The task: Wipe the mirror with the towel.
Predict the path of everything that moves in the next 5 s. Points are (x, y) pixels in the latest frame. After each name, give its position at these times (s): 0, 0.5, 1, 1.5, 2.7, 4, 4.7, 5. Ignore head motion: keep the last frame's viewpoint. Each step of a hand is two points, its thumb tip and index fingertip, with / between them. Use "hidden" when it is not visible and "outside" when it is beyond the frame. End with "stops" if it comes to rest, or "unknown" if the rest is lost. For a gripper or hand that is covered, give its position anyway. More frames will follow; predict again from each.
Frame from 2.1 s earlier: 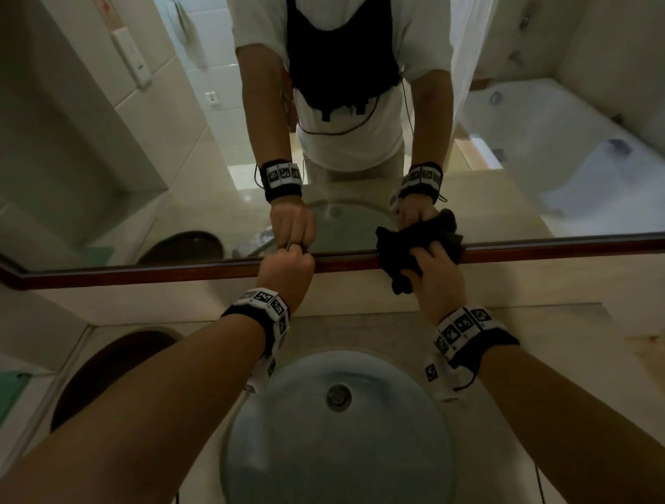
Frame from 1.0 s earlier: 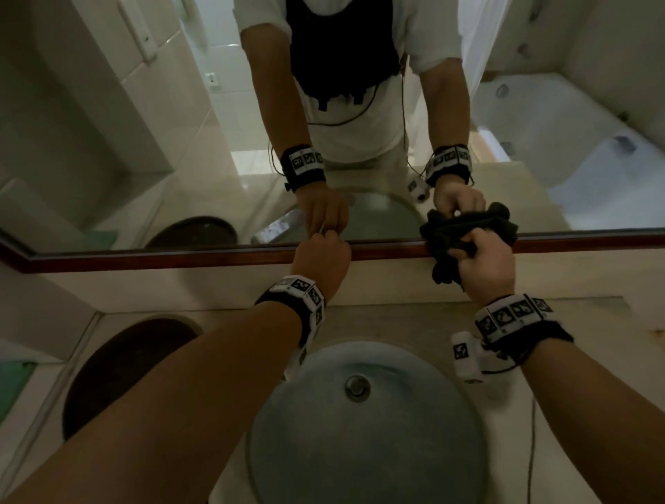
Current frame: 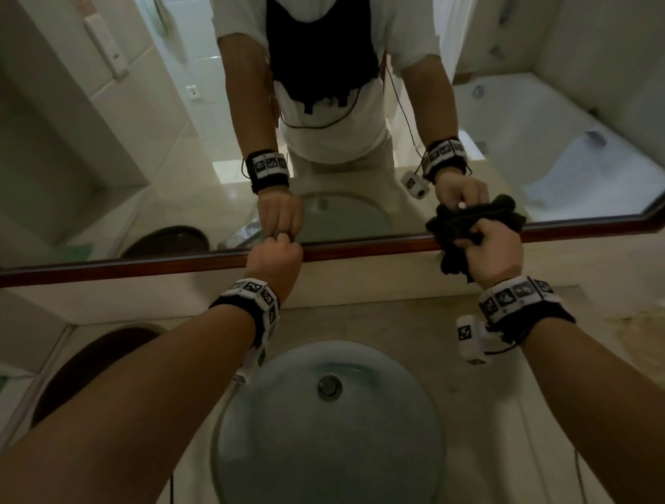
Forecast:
black towel: (470, 237) (446, 239) (561, 229) (495, 233) (534, 231) (643, 226) (651, 213) (643, 220)
left hand: (279, 271)/(283, 269) (296, 259)/(291, 257) (426, 255)/(428, 249) (420, 263)/(428, 254) (428, 263)/(434, 260) (522, 241)/(516, 230) (524, 243)/(520, 236) (529, 238)/(522, 234)
right hand: (463, 240)/(466, 243) (440, 241)/(440, 238) (555, 232)/(551, 229) (488, 244)/(498, 245) (529, 237)/(526, 232) (635, 236)/(654, 235) (628, 227)/(636, 213) (627, 235)/(629, 220)

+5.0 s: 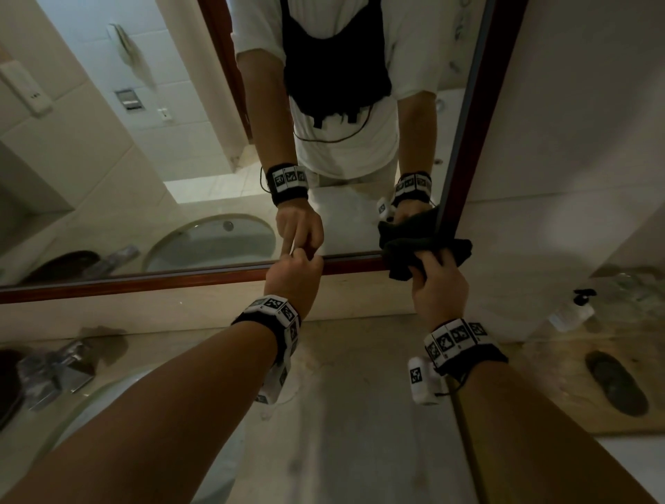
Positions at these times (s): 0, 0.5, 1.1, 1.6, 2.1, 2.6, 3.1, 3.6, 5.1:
black towel: (426, 254) (455, 187) (437, 246) (452, 194) (483, 77) (465, 131) (494, 21) outside outside
left hand: (309, 272)/(308, 267) (309, 273)/(308, 268) (306, 273)/(307, 268) (306, 270)/(307, 267) (295, 155)/(304, 99) (282, 45)/outside (280, 36)/outside outside outside
right hand: (413, 268)/(414, 253) (436, 206)/(439, 189) (428, 258)/(427, 248) (442, 212)/(440, 200) (466, 100)/(462, 83) (455, 158)/(452, 145) (483, 55)/(478, 42) outside outside

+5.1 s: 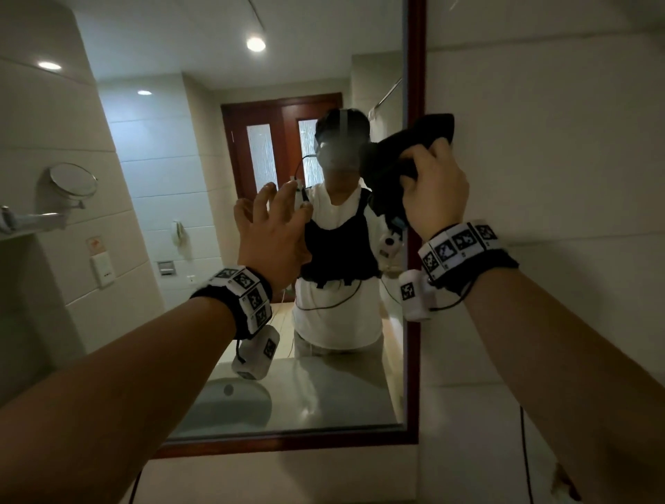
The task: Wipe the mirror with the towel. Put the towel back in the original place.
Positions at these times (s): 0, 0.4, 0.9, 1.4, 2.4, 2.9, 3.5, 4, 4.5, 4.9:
black towel: (409, 156) (408, 187) (410, 153) (407, 86) outside (406, 30) (411, 184) (257, 295) outside outside
left hand: (307, 257)/(306, 209) (292, 221)/(298, 183) (295, 181)/(290, 158) (286, 136)/(279, 110) (300, 127)/(278, 66) (296, 124)/(278, 70) (336, 223)/(338, 172) (258, 285)/(266, 272) outside outside
right hand: (409, 176)/(407, 162) (404, 209)/(404, 203) (405, 171)/(407, 139) (408, 100)/(402, 90) outside (407, 43)/(401, 31) (406, 196)/(403, 194) (277, 276)/(266, 266) outside outside

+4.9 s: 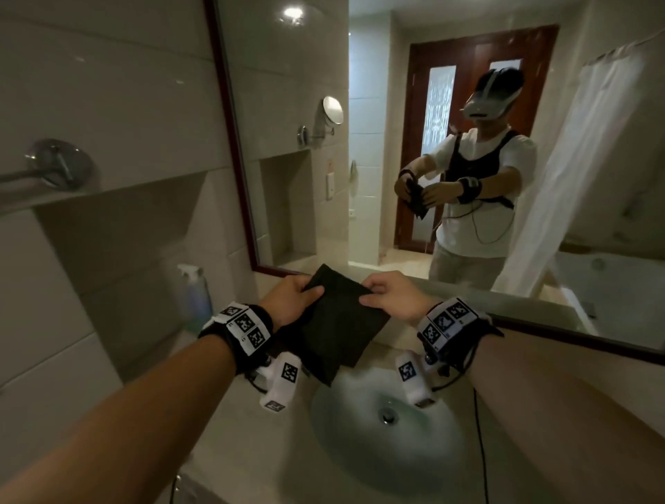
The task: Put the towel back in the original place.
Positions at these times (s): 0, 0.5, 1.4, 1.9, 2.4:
black towel: (332, 320) (297, 319) (268, 337) (267, 343) (271, 344)
left hand: (325, 286)/(331, 294) (289, 290)/(295, 298) (259, 327)/(261, 321) (255, 330)/(258, 330) (258, 337)/(263, 334)
right hand: (360, 301)/(358, 298) (315, 313)/(321, 309) (286, 330)/(290, 323) (282, 333)/(287, 327) (285, 340)/(287, 331)

